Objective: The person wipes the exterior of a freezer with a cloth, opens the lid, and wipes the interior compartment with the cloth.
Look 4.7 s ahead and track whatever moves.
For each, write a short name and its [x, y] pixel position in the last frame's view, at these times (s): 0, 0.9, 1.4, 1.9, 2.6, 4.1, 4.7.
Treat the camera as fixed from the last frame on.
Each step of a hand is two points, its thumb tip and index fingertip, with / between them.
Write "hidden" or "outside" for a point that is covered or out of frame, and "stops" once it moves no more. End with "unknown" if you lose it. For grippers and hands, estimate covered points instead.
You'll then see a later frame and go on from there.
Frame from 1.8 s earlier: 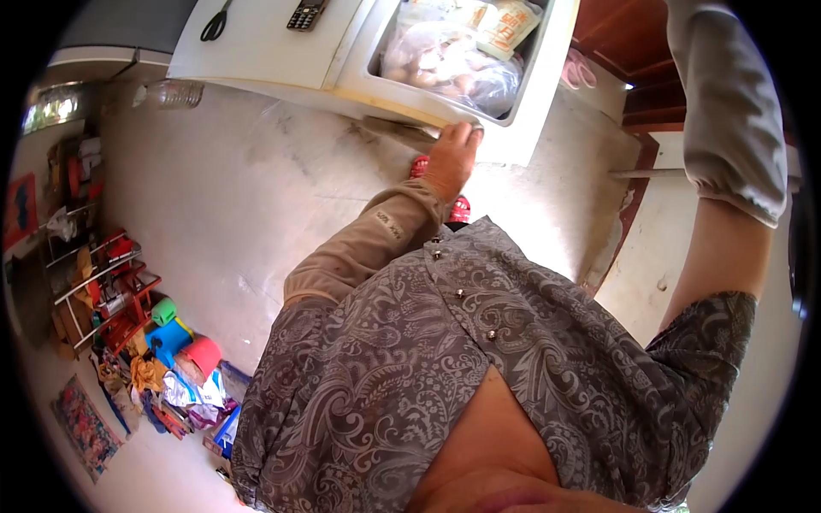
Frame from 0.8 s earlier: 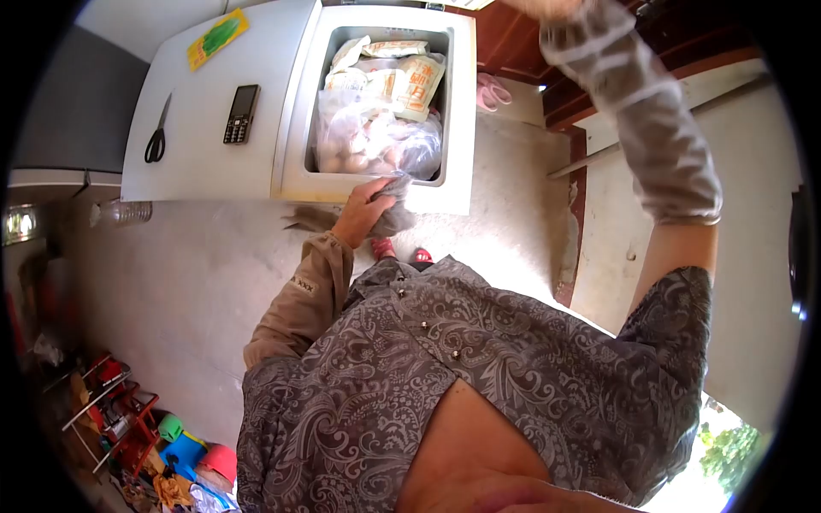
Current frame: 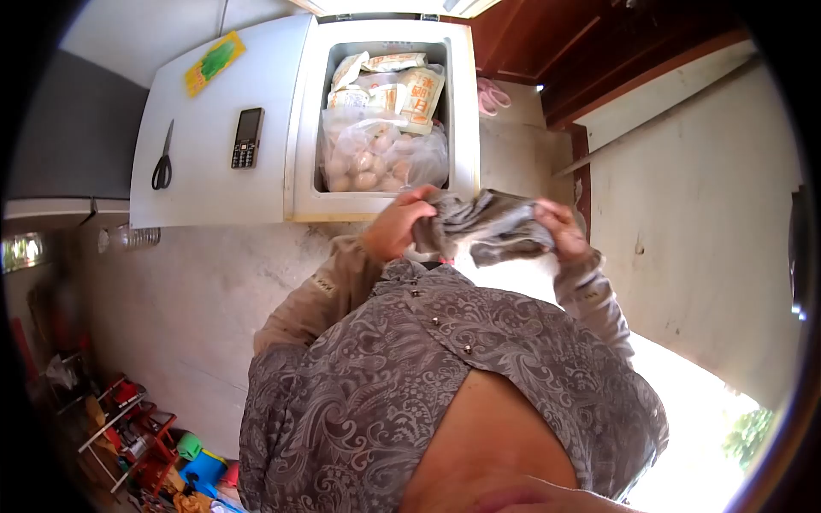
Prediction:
gray cleaning cloth: [485, 226] [602, 216] [444, 147] [432, 141] [446, 145] [453, 151] [453, 156]
left hand: [433, 211]/[448, 199] [600, 238]/[601, 207] [415, 73]/[432, 72] [446, 81]/[440, 79] [451, 96]/[451, 90] [457, 115]/[458, 103] [452, 126]/[454, 114]
right hand: [538, 213]/[526, 207] [606, 199]/[603, 196] [467, 199]/[444, 170] [436, 119]/[420, 121] [449, 128]/[434, 128] [459, 150]/[445, 151] [455, 151]/[445, 152]

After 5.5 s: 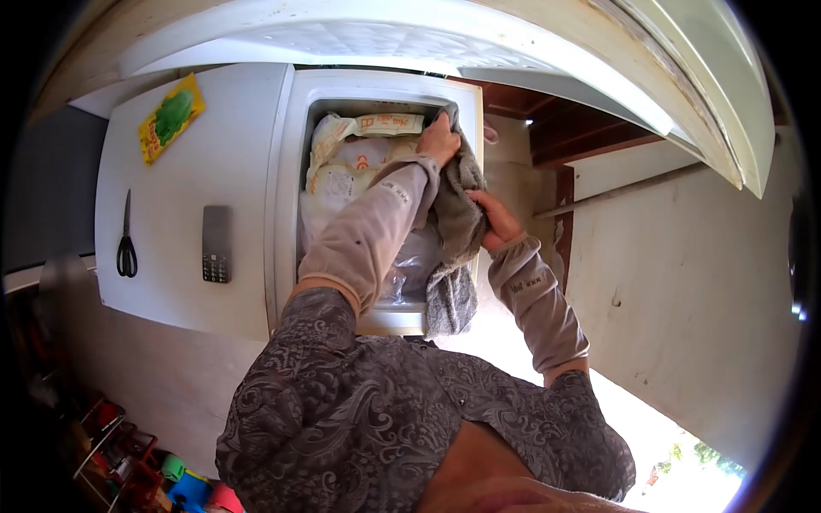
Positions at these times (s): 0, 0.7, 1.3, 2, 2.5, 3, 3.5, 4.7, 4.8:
gray cleaning cloth: [457, 221] [422, 201] [383, 197] [357, 184] [354, 175] [358, 170] [427, 176] [351, 170] [350, 163]
left hand: [452, 133]/[446, 121] [396, 104]/[393, 96] [342, 95]/[339, 91] [319, 105]/[307, 98] [321, 99]/[310, 90] [321, 83]/[313, 77] [422, 96]/[415, 80] [315, 113]/[306, 106] [317, 102]/[309, 96]
right hand: [468, 190]/[453, 187] [428, 165]/[411, 160] [378, 148]/[367, 147] [349, 152]/[339, 154] [347, 141]/[338, 142] [354, 136]/[342, 135] [445, 149]/[426, 146] [363, 157]/[344, 152] [363, 151]/[345, 146]

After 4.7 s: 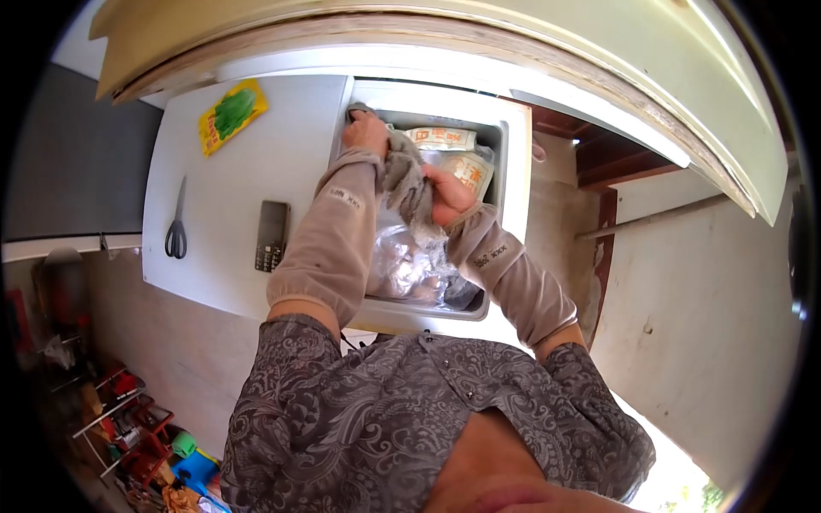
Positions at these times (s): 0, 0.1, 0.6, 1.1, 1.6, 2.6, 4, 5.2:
gray cleaning cloth: [405, 180] [405, 173] [460, 184] [513, 195] [498, 205] [492, 192] [548, 366] [480, 367]
left hand: [373, 123]/[364, 115] [375, 113]/[367, 107] [452, 112]/[446, 102] [515, 126]/[521, 117] [494, 136]/[495, 123] [491, 125]/[492, 117] [533, 347]/[534, 341] [487, 370]/[493, 346]
right hand: [419, 169]/[400, 163] [419, 164]/[401, 157] [485, 166]/[469, 157] [545, 185]/[531, 176] [520, 194]/[504, 186] [514, 181]/[498, 173] [579, 365]/[564, 356] [503, 345]/[474, 334]

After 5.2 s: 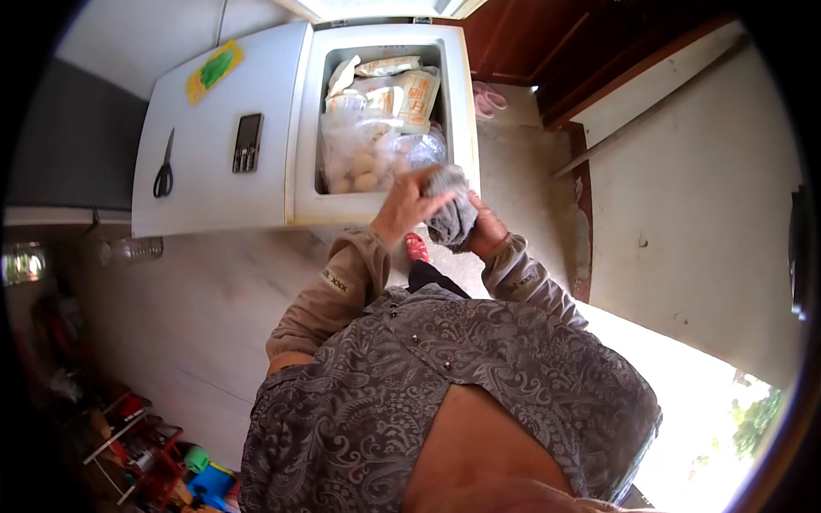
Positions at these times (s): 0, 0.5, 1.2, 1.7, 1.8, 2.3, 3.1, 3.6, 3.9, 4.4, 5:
gray cleaning cloth: [450, 208] [430, 155] [404, 146] [416, 149] [416, 152] [419, 147] [430, 182] [427, 187] [432, 192] [444, 168] [448, 132]
left hand: [453, 194]/[455, 174] [369, 126]/[381, 116] [428, 82]/[428, 81] [444, 102]/[446, 102] [441, 102]/[442, 102] [445, 82]/[442, 80] [442, 156]/[449, 143] [452, 137]/[455, 131] [447, 152]/[451, 140] [450, 121]/[453, 108] [463, 80]/[460, 76]
right hand: [468, 182]/[439, 185] [484, 169]/[486, 153] [406, 116]/[401, 120] [420, 123]/[412, 126] [423, 118]/[414, 121] [432, 106]/[425, 107] [437, 170]/[424, 172] [438, 169]/[426, 171] [443, 178]/[432, 178] [450, 139]/[439, 138] [467, 106]/[453, 104]

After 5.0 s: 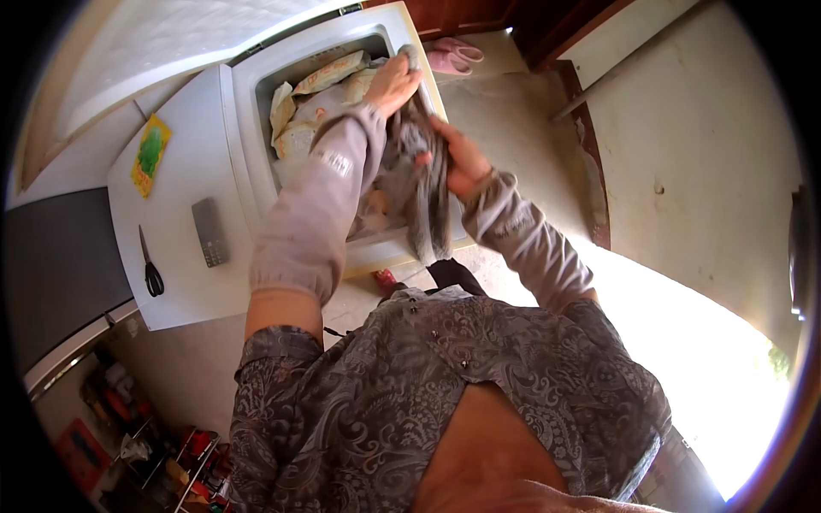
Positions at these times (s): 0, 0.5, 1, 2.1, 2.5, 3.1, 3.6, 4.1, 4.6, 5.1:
gray cleaning cloth: [417, 154] [480, 263] [502, 297] [457, 228] [443, 310] [365, 349] [366, 298] [358, 301] [320, 301] [297, 311]
left hand: [420, 77]/[415, 70] [472, 228]/[472, 219] [491, 350]/[509, 328] [376, 312]/[384, 295] [421, 331]/[416, 289] [343, 342]/[352, 350] [345, 320]/[342, 306] [334, 324]/[329, 315] [290, 336]/[304, 319] [287, 272]/[288, 266]
right hand: [432, 120]/[414, 122] [509, 258]/[489, 257] [514, 298]/[516, 277] [462, 239]/[456, 227] [459, 296]/[443, 280] [408, 322]/[386, 326] [404, 284]/[389, 292] [391, 289]/[385, 282] [358, 286]/[341, 273] [286, 308]/[284, 313]

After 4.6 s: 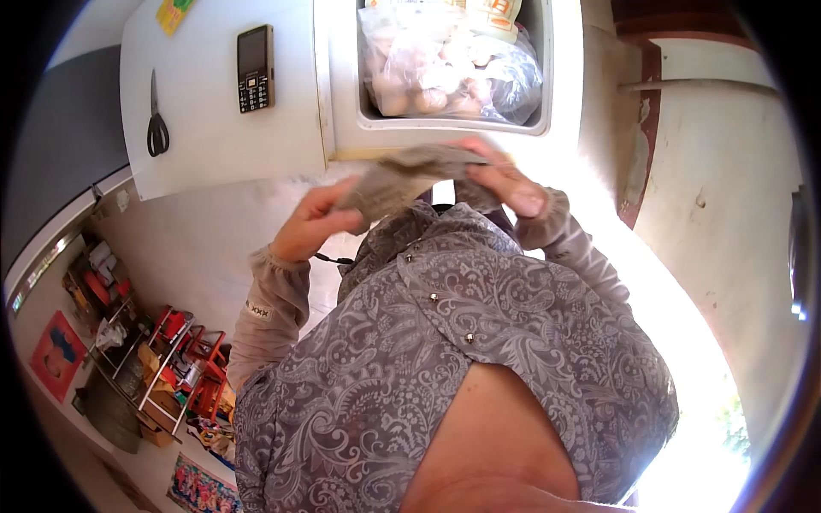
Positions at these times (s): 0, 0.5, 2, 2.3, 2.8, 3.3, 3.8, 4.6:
gray cleaning cloth: [408, 177] [355, 185] [511, 191] [483, 189] [379, 189] [513, 124] [534, 124] [517, 167]
left hand: [354, 216]/[376, 197] [356, 134]/[358, 127] [531, 139]/[536, 125] [504, 136]/[518, 126] [384, 126]/[394, 113] [542, 63]/[552, 60] [551, 60]/[556, 52] [544, 121]/[546, 120]
right hand: [467, 172]/[441, 150] [341, 180]/[333, 186] [509, 171]/[489, 165] [477, 166]/[459, 160] [364, 173]/[354, 179] [519, 111]/[496, 111] [550, 108]/[530, 104] [516, 161]/[500, 157]

